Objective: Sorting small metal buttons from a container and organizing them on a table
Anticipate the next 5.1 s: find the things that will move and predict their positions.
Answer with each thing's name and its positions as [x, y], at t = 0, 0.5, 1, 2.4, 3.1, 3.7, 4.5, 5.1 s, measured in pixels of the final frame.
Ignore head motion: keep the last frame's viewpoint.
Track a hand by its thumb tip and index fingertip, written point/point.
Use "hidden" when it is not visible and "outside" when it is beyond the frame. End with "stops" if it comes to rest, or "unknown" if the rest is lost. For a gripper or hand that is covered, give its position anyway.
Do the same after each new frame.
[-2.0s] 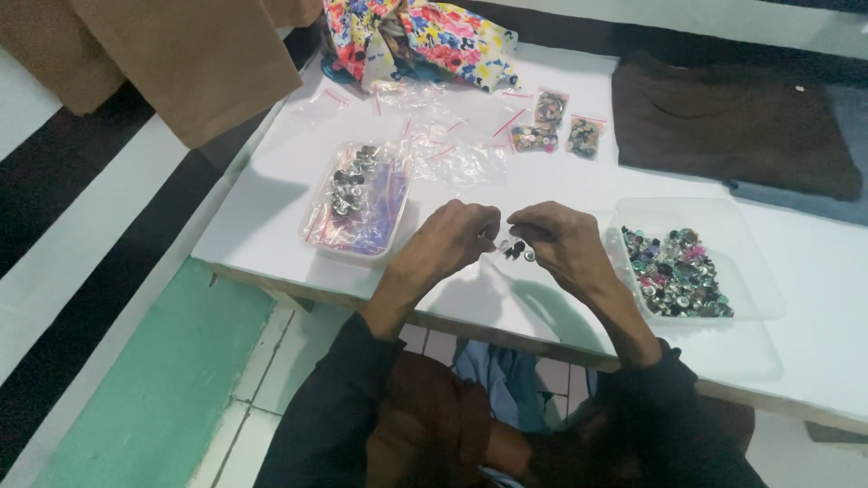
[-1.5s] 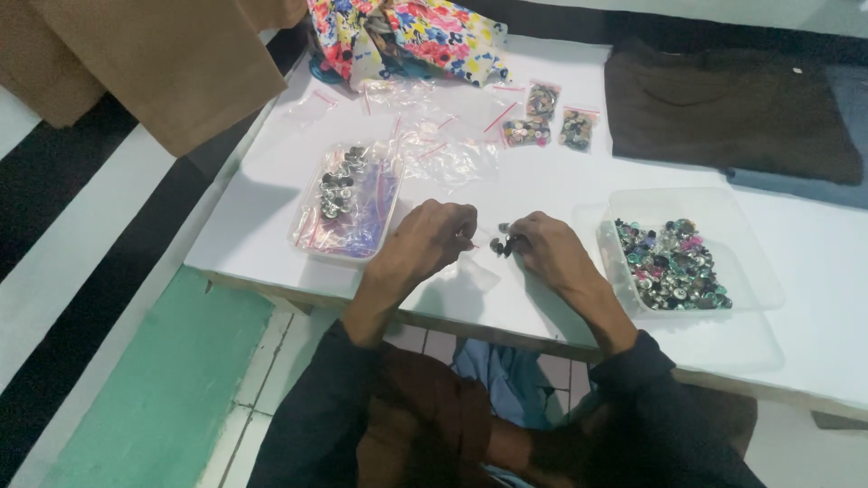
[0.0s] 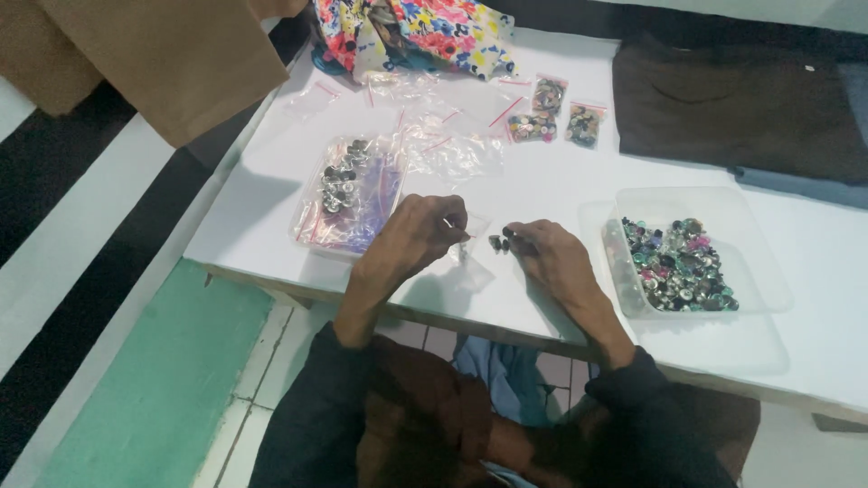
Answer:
small clear zip bag: [472, 255] [479, 253] [481, 254] [462, 242] [475, 248] [469, 241] [470, 232] [493, 225]
left hand: [461, 236]/[463, 230] [467, 239]/[471, 232] [469, 236]/[473, 232] [454, 229]/[457, 221] [472, 235]/[475, 230] [459, 228]/[461, 221] [463, 227]/[462, 221] [503, 210]/[490, 187]
right hand: [515, 248]/[512, 229] [513, 241]/[515, 233] [521, 218]/[523, 215] [490, 251]/[490, 235] [491, 220]/[492, 202] [504, 204]/[500, 191] [480, 215]/[489, 177] [498, 210]/[489, 192]

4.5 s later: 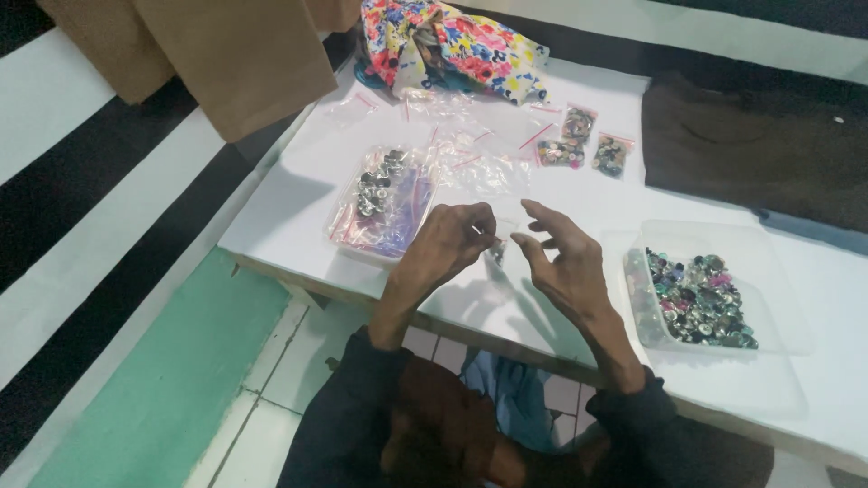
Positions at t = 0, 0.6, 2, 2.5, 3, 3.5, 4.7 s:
small clear zip bag: [499, 249] [522, 244] [509, 242] [531, 234] [419, 233] [382, 239] [375, 236]
left hand: [493, 243]/[493, 237] [534, 230]/[522, 207] [518, 218]/[510, 219] [531, 242]/[522, 228] [395, 214]/[398, 207] [365, 208]/[371, 185] [365, 197]/[370, 173]
right hand: [512, 233]/[524, 198] [529, 230]/[521, 212] [523, 216]/[515, 224] [541, 216]/[534, 218] [430, 240]/[436, 230] [388, 270]/[386, 241] [385, 286]/[392, 214]

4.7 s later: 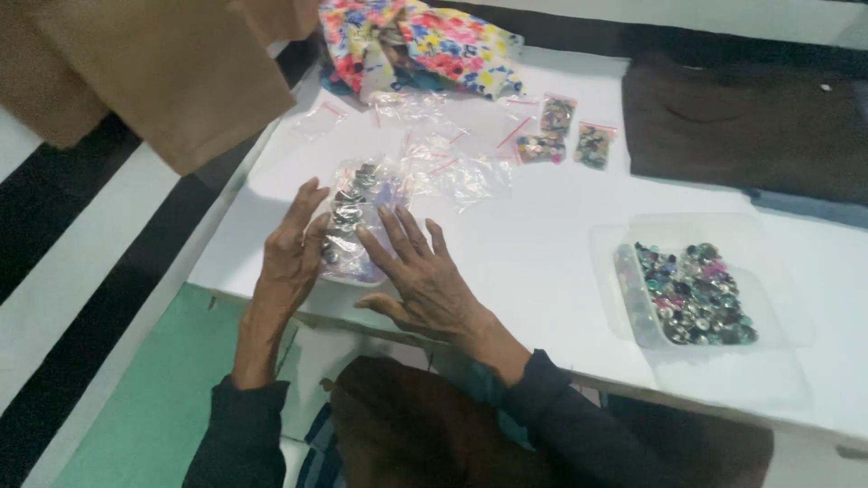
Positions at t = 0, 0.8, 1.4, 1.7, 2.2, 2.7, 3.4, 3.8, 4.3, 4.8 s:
left hand: [326, 217]/[330, 190] [700, 281]/[713, 271] [672, 272]/[673, 268] [670, 263]/[680, 256] [676, 253]/[700, 237] [697, 270]/[722, 257] [664, 254]/[698, 239] [662, 261]/[697, 245] [677, 266]/[700, 253] [696, 271]/[704, 249]
right hand: [356, 307]/[356, 231] [725, 269]/[712, 272] [715, 268]/[698, 251] [725, 246]/[714, 224] [710, 276]/[700, 263] [718, 307]/[711, 297] [747, 270]/[716, 253] [734, 293]/[709, 282] [718, 284]/[715, 269] [731, 267]/[720, 256]

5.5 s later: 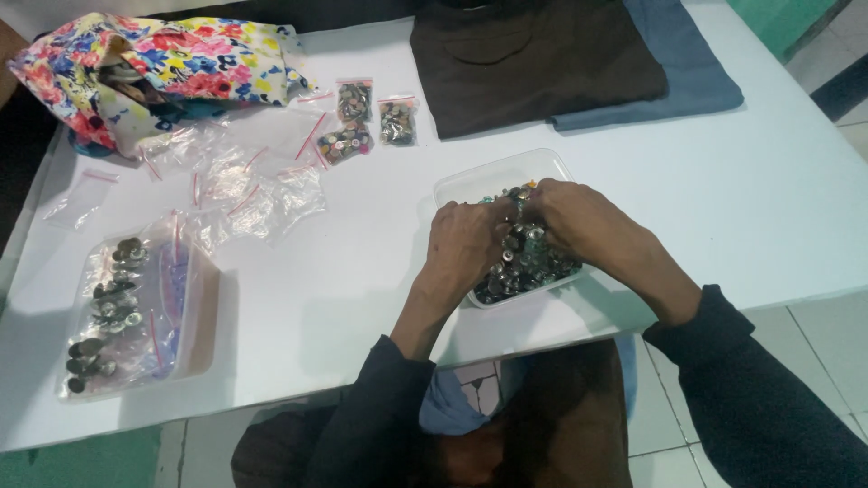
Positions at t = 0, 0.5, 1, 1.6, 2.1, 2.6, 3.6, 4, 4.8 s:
left hand: [501, 230]/[510, 219] [501, 226]/[515, 214] [506, 223]/[514, 211] [435, 249]/[433, 233] [348, 287]/[352, 276] [350, 287]/[351, 267] [360, 317]/[325, 269] [498, 253]/[508, 238] [517, 233]/[522, 221]
right hand: [550, 226]/[535, 219] [540, 239]/[525, 229] [540, 216]/[535, 202] [444, 244]/[439, 241] [365, 285]/[366, 277] [358, 288]/[358, 258] [389, 332]/[386, 307] [563, 229]/[554, 229] [532, 223]/[513, 210]

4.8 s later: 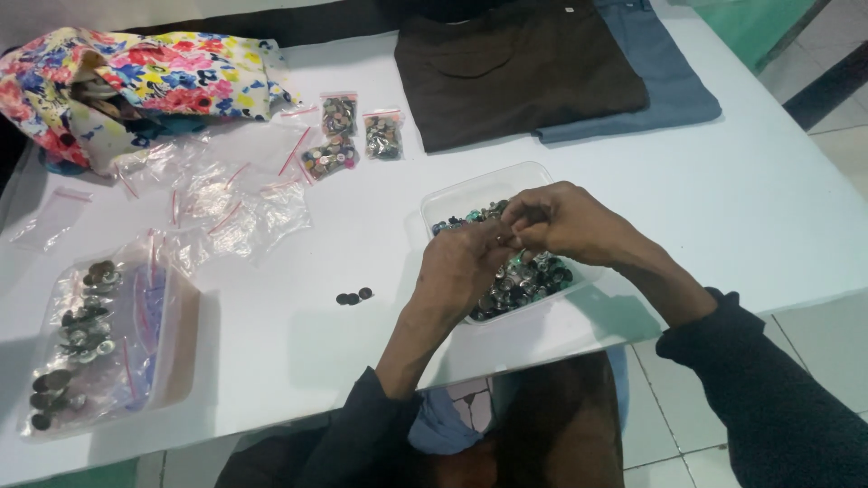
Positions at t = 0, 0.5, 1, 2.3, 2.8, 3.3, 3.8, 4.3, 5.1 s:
left hand: [505, 249]/[510, 236] [498, 256]/[504, 244] [500, 253]/[507, 249] [495, 241]/[507, 234] [484, 233]/[494, 221] [486, 233]/[496, 221] [496, 232]/[504, 225] [485, 238]/[495, 227] [485, 239]/[494, 231]
right hand: [520, 239]/[501, 226] [542, 254]/[531, 254] [541, 242]/[533, 241] [512, 225]/[502, 213] [512, 219]/[505, 196] [516, 209]/[505, 188] [524, 268]/[508, 256] [539, 241]/[514, 232] [530, 268]/[523, 252]

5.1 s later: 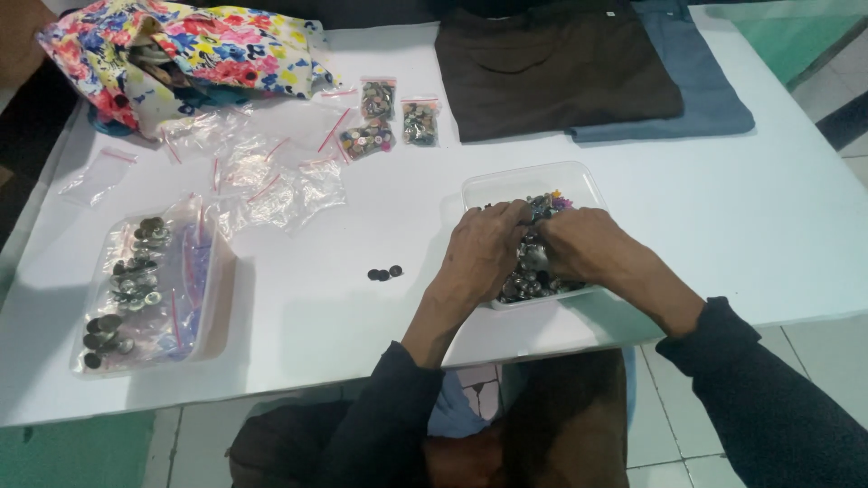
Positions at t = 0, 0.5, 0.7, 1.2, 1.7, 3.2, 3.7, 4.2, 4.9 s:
round black button: hidden hidden hidden hidden hidden hidden [360, 304] [367, 292] [373, 287]
left hand: [520, 228]/[529, 221] [520, 230]/[529, 219] [521, 227]/[528, 219] [519, 224]/[527, 212] [518, 223]/[529, 213] [386, 308]/[386, 299] [368, 304]/[359, 292] [362, 297]/[354, 280] [367, 296]/[360, 275]
right hand: [558, 260]/[552, 245] [536, 247]/[534, 247] [543, 233]/[535, 235] [548, 263]/[542, 252] [558, 241]/[544, 230] [408, 311]/[397, 309] [395, 299]/[391, 281] [387, 296]/[392, 270] [395, 292]/[399, 265]

